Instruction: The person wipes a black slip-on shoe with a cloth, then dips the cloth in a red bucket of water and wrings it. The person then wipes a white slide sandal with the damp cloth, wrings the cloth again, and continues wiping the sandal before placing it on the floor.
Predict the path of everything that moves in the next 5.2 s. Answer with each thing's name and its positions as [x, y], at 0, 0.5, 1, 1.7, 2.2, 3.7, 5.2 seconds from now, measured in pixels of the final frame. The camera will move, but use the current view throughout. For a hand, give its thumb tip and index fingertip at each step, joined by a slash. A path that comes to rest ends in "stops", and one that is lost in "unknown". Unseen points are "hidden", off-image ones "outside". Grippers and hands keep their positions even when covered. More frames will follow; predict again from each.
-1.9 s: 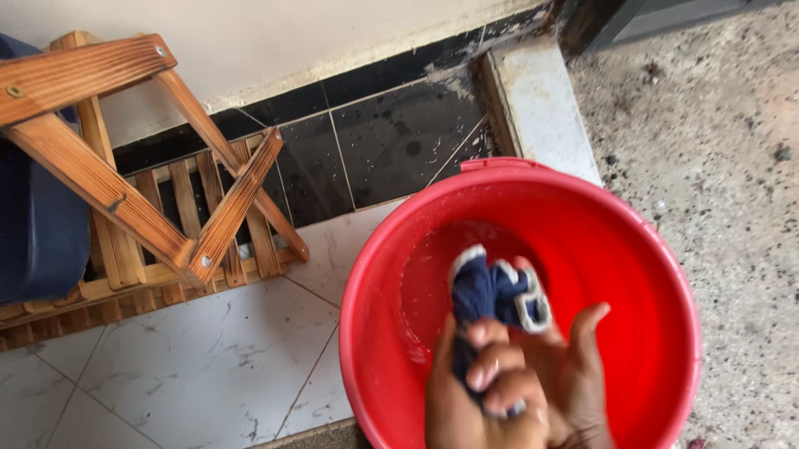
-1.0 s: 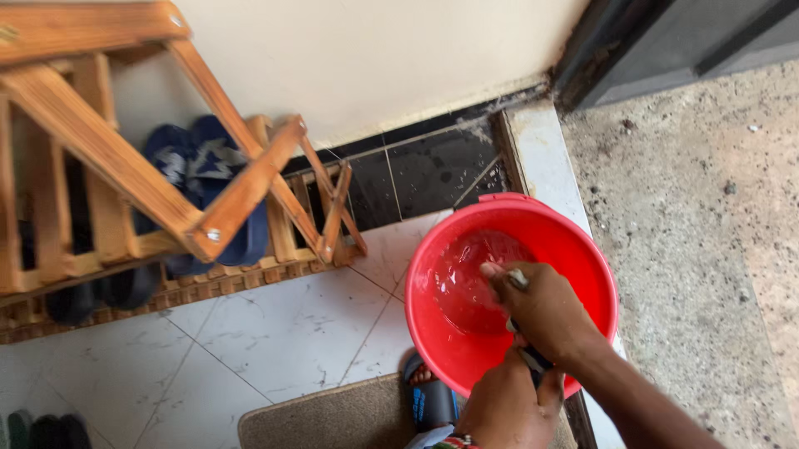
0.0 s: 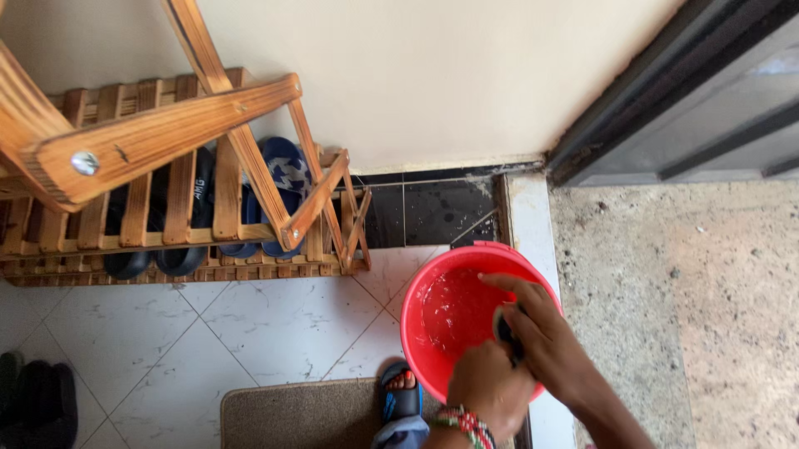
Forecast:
navy cloth with white trim: [507, 332] [588, 342] [614, 383] [574, 366] [578, 368] outside outside
left hand: [538, 355]/[527, 383] [565, 326]/[609, 360] [647, 432]/outside [568, 380]/[560, 383] [585, 396]/[572, 398] outside outside
right hand: [508, 312]/[495, 289] [608, 269]/[588, 262] [557, 263]/[562, 308] [555, 294]/[564, 314] [559, 301]/[568, 321] outside [46, 416]/[40, 410]

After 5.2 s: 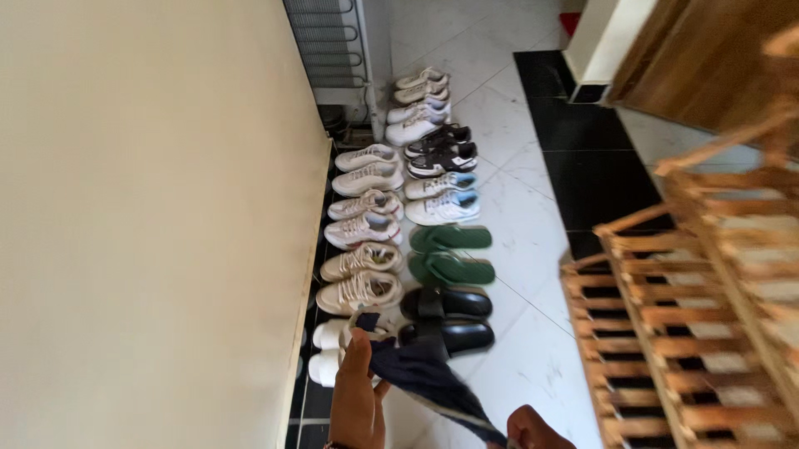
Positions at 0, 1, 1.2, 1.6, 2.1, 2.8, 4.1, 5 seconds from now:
navy cloth with white trim: [422, 374] [520, 337] [508, 331] [483, 340] [474, 366] [477, 351] [465, 355] [404, 357]
left hand: [356, 333]/[366, 331] [487, 343]/[477, 345] [502, 342]/[484, 336] [401, 354]/[399, 353] [382, 334]/[386, 336] [343, 359]/[350, 357] [326, 379]/[332, 372] [326, 372]/[333, 365]
right hand: [510, 436]/[510, 419] [544, 298]/[539, 297] [523, 303]/[514, 311] [474, 321]/[472, 326] [460, 347]/[455, 351] [463, 329]/[467, 337] [455, 339]/[465, 347] [388, 342]/[394, 348]

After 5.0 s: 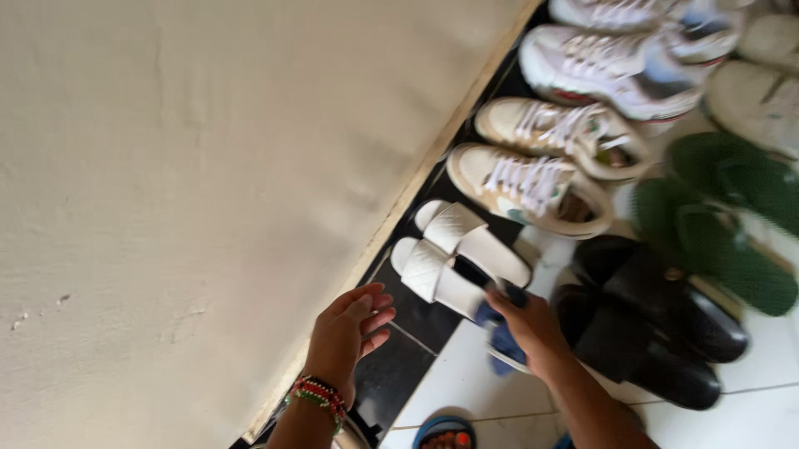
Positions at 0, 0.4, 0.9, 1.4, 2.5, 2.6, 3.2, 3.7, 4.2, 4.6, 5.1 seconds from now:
navy cloth with white trim: [503, 332] [455, 311] outside hidden hidden hidden hidden hidden hidden hidden hidden
left hand: [363, 297]/[382, 289] [352, 309]/[372, 298] [430, 424]/[458, 403] unknown
right hand: [489, 292]/[492, 304] [453, 273]/[453, 277] outside unknown

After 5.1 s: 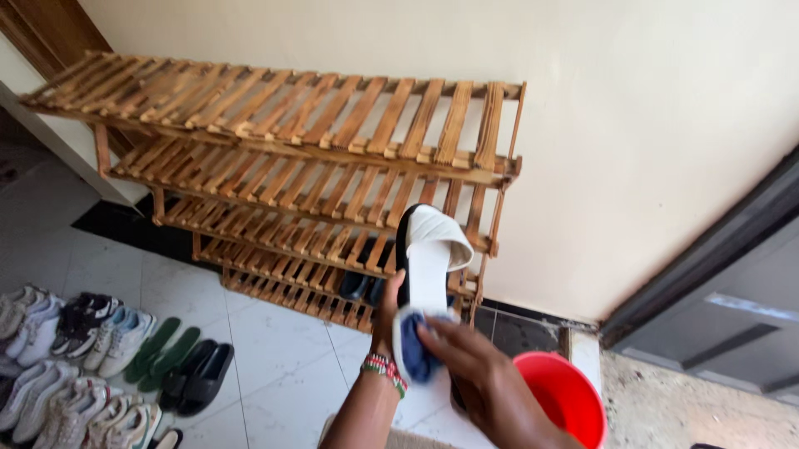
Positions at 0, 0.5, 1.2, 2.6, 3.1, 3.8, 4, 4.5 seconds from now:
navy cloth with white trim: [417, 345] [447, 300] [485, 314] [427, 306] [505, 251] [516, 260] [485, 275] [501, 276]
white slide sandal with black sole: [429, 277] [452, 304] [416, 290] [440, 297] [462, 318] [475, 325] stops
left hand: [399, 262]/[444, 271] [412, 294]/[444, 298] [387, 275]/[421, 289] [400, 286]/[434, 297] [439, 304]/[469, 330] [471, 307]/[469, 342] [464, 302]/[473, 332] [465, 303]/[476, 336]
right hand: [450, 379]/[420, 334] [451, 320]/[434, 282] [517, 278]/[523, 274] [437, 336]/[423, 297] [518, 258]/[510, 245] [518, 258]/[515, 249] [496, 271]/[499, 260] [501, 282]/[503, 273]

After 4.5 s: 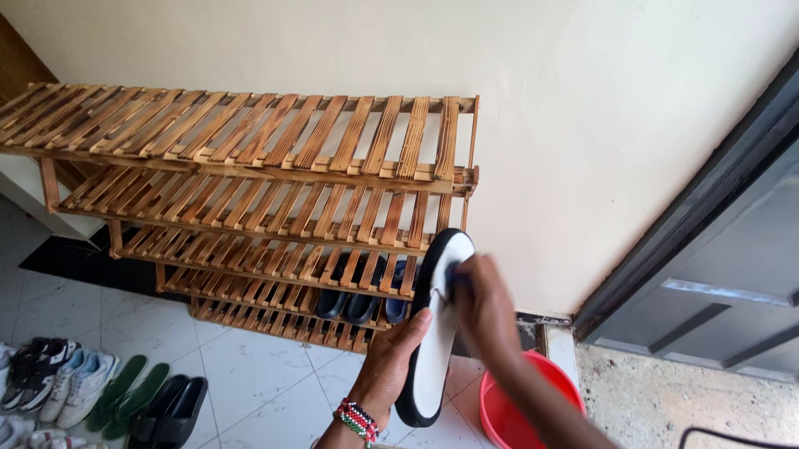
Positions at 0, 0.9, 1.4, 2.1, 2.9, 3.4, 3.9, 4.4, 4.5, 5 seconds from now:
navy cloth with white trim: [458, 282] [459, 274] [434, 293] [486, 283] [492, 286] [436, 286] [493, 299] [458, 243] [455, 240] [449, 287]
white slide sandal with black sole: [433, 328] [429, 333] [418, 324] [423, 324] [438, 330] [432, 331] [411, 311] [433, 320] [430, 325] [429, 309]
left hand: [424, 312]/[437, 343] [432, 321]/[432, 347] [406, 302]/[423, 325] [383, 305]/[436, 327] [410, 310]/[442, 339] [426, 311]/[445, 330] [383, 288]/[412, 305] [418, 303]/[434, 328] [407, 306]/[428, 327] [421, 297]/[431, 304]
right hand: [459, 287]/[460, 278] [464, 283]/[450, 269] [440, 305]/[431, 291] [486, 254]/[477, 257] [490, 261]/[482, 260] [438, 288]/[434, 284] [508, 275]/[526, 262] [431, 261]/[436, 248] [422, 279]/[432, 260] [431, 260]/[435, 257]

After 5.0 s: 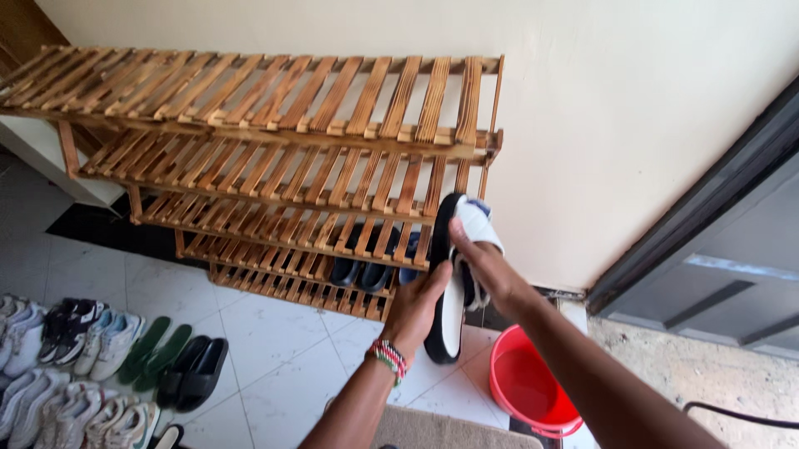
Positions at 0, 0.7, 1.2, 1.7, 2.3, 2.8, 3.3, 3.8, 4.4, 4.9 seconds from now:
navy cloth with white trim: [474, 256] [437, 253] [495, 296] [467, 260] [490, 283] [483, 269] [498, 252] [521, 252] [473, 281] [470, 293]
white slide sandal with black sole: [454, 277] [446, 261] [403, 263] [461, 288] [431, 272] [469, 296] [471, 301] [472, 302] [444, 281] [415, 281]
left hand: [448, 264]/[455, 272] [411, 245]/[437, 262] [369, 248]/[410, 259] [435, 271]/[459, 290] [430, 265]/[416, 258] [473, 288]/[472, 316] [466, 279]/[476, 313] [451, 278]/[472, 302] [417, 262]/[438, 275] [424, 285]/[420, 277]
right hand: [458, 227]/[460, 225] [434, 286]/[426, 237] [495, 303]/[488, 262] [466, 263]/[463, 230] [484, 260]/[492, 236] [491, 260]/[499, 254] [509, 232]/[513, 230] [514, 225]/[528, 223] [466, 248]/[488, 243] [466, 293]/[453, 265]

